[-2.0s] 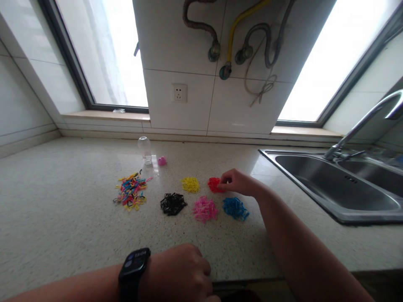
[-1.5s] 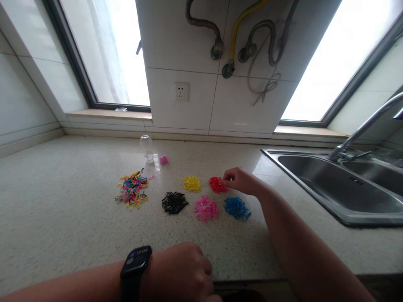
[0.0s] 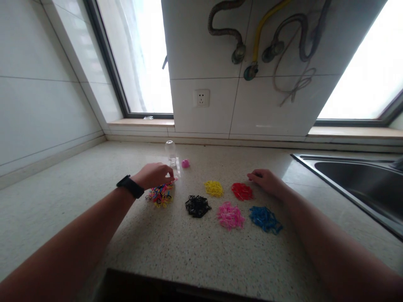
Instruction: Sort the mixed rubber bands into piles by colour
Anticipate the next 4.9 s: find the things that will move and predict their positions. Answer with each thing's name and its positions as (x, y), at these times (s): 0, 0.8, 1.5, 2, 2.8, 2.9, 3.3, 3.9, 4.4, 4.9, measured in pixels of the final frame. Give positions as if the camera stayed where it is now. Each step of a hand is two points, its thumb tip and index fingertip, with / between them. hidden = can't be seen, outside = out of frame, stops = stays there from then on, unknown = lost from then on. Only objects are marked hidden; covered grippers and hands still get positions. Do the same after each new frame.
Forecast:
pink rubber band: (174, 180) (177, 179) (215, 196) (231, 196) (231, 196) (231, 195) (228, 198) (226, 203) (219, 212) hidden
left hand: (174, 179)/(171, 178) (176, 180)/(175, 179) (216, 197)/(212, 200) (229, 200)/(225, 208) (229, 201)/(222, 207) (229, 202)/(223, 207) (229, 204)/(222, 206) (226, 206)/(221, 206) (219, 213)/(216, 212) (216, 214)/(214, 219)

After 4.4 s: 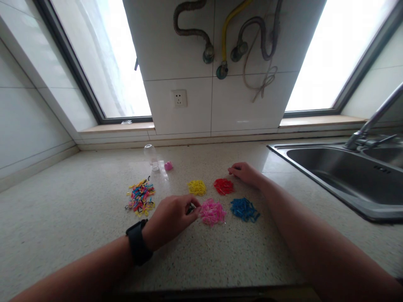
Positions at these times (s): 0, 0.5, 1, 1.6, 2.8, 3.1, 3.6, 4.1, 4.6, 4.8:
left hand: (199, 211)/(198, 210) (197, 212)/(196, 217) (193, 213)/(195, 218) (215, 258)/(221, 256) outside/(203, 300) outside/(198, 297) outside/(200, 298) (212, 301)/(203, 301) stops
right hand: (228, 170)/(230, 175) (228, 170)/(230, 176) (227, 171)/(230, 176) (227, 171)/(230, 176) (226, 170)/(230, 177) (224, 168)/(228, 175) (180, 180)/(184, 184) (149, 206)/(156, 202) (155, 204)/(155, 202) (156, 204)/(157, 203)

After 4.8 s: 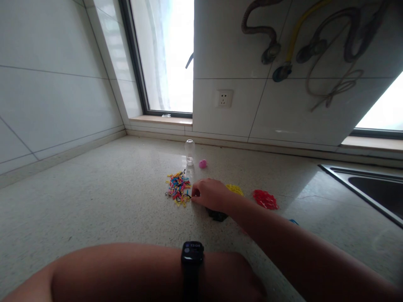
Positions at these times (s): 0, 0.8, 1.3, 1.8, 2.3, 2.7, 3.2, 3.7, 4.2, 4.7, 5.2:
yellow rubber band: hidden hidden hidden hidden (194, 185) (248, 183) (293, 181) (294, 184) (295, 180) (296, 181) (287, 183)
right hand: (195, 199)/(194, 198) (197, 190)/(196, 190) (191, 191)/(193, 192) (194, 191)/(193, 192) (198, 186)/(197, 186) (245, 186)/(248, 185) (288, 182)/(293, 183) (287, 184)/(291, 184) (290, 186)/(292, 186) (290, 189)/(293, 188) (284, 191)/(287, 191)

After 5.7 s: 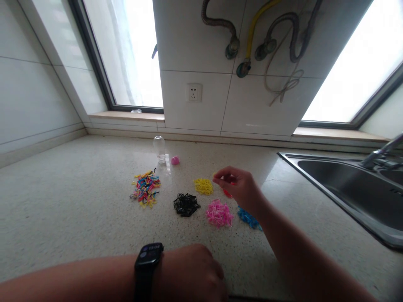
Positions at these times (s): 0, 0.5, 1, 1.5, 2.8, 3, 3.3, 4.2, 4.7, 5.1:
yellow rubber band: (214, 179) (201, 185) hidden hidden hidden hidden hidden hidden hidden hidden
left hand: outside outside outside outside outside outside outside (154, 176)/(153, 175) stops
right hand: (214, 180)/(215, 179) (204, 184)/(202, 185) (212, 181)/(210, 181) (215, 178)/(214, 179) (238, 172)/(236, 177) stops

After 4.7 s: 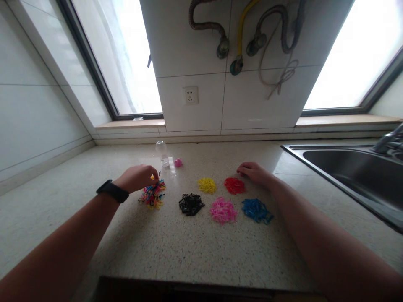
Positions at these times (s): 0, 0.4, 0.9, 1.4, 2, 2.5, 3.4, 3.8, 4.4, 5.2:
blue rubber band: hidden (162, 177) (169, 170) (203, 175) (209, 188) (213, 193) (227, 197) (250, 203) hidden hidden
left hand: (158, 181)/(157, 180) (159, 179)/(158, 178) (169, 173)/(168, 175) (202, 178)/(199, 185) (209, 194)/(202, 201) (214, 197)/(209, 200) (226, 207)/(224, 196) (246, 210)/(244, 206) (271, 217)/(272, 216) (282, 253)/(276, 236)

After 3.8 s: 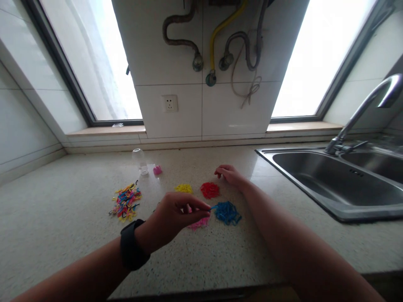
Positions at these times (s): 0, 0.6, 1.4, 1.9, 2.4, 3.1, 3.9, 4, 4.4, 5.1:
black rubber band: hidden hidden hidden hidden hidden hidden (138, 192) (136, 194) (150, 188) (179, 174)
left hand: (209, 213)/(209, 210) (237, 218)/(238, 216) (243, 250)/(240, 234) (226, 296)/(234, 273) (211, 293)/(211, 286) (203, 297)/(202, 296) (203, 300)/(198, 297) (203, 299)/(197, 297) outside/(196, 300) outside/(213, 300)
right hand: (217, 170)/(215, 175) (216, 169)/(216, 176) (216, 168)/(215, 176) (217, 168)/(216, 175) (208, 167)/(208, 169) (141, 203)/(141, 201) (142, 193)/(145, 192) (140, 193)/(143, 193) (136, 191)/(139, 193) (178, 178)/(182, 181)

